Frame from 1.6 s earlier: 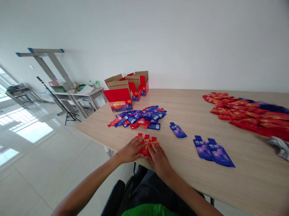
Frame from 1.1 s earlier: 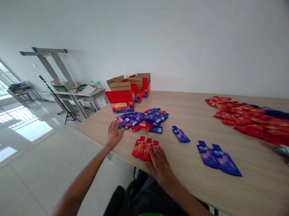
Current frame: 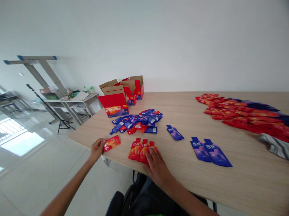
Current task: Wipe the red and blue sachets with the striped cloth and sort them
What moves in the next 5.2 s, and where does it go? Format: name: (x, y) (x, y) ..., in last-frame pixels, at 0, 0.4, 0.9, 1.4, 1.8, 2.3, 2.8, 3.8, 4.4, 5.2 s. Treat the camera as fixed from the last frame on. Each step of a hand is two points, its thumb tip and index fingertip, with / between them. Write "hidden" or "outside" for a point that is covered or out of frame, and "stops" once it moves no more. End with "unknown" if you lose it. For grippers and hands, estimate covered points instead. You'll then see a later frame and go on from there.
red sachet: (112, 143) (119, 149) (128, 149) (132, 148) stops
red sachet: (139, 126) (139, 126) (139, 126) (139, 126) (139, 126) (140, 127) (139, 126) (124, 146) (126, 145) (126, 145)
blue sachet: (175, 133) (175, 133) (175, 133) (175, 133) (175, 133) (175, 133) (175, 133) (175, 133) (175, 133) (171, 139)
left hand: (105, 140)/(106, 143) (121, 140)/(119, 143) (134, 148)/(136, 138) (133, 160)/(136, 147) (133, 152)/(135, 142) (141, 133)/(144, 126) (133, 132)/(139, 128) (121, 144)/(119, 144) (131, 162)/(134, 145) (122, 133)/(116, 125)
right hand: (145, 164)/(145, 152) (145, 164)/(145, 152) (145, 164)/(145, 152) (144, 163)/(144, 152) (145, 164)/(145, 153) (146, 164)/(145, 153) (146, 164)/(145, 152) (145, 164)/(146, 152) (155, 157)/(154, 144) (174, 146)/(171, 142)

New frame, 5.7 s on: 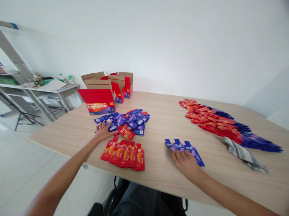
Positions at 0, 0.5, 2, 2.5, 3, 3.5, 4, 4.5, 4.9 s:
blue sachet: (163, 146) (170, 151) (168, 153) stops
red sachet: (128, 134) (128, 134) (151, 132) (145, 142) (136, 155) (136, 154) (133, 152) stops
heap of red and blue sachets: (126, 121) (132, 120) (140, 119) stops
left hand: (117, 131)/(111, 120) (128, 128)/(122, 118) (128, 124)/(125, 118) (128, 127)/(126, 118) (127, 126)/(126, 118) (126, 124)/(125, 118) (126, 125)/(126, 119) (126, 128)/(126, 119) (126, 128)/(126, 119)

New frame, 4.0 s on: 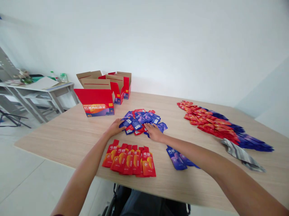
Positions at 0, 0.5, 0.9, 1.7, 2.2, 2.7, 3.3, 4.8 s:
red sachet: (146, 127) (147, 127) (148, 127) (141, 160) (141, 162) (139, 162) (144, 163) (149, 163)
right hand: (149, 132)/(144, 125) (150, 131)/(146, 130) (154, 132)/(147, 130) (140, 172)/(137, 169) (143, 147)/(140, 144) (138, 185)/(132, 152) (146, 162)/(139, 155) (161, 133)/(157, 131)

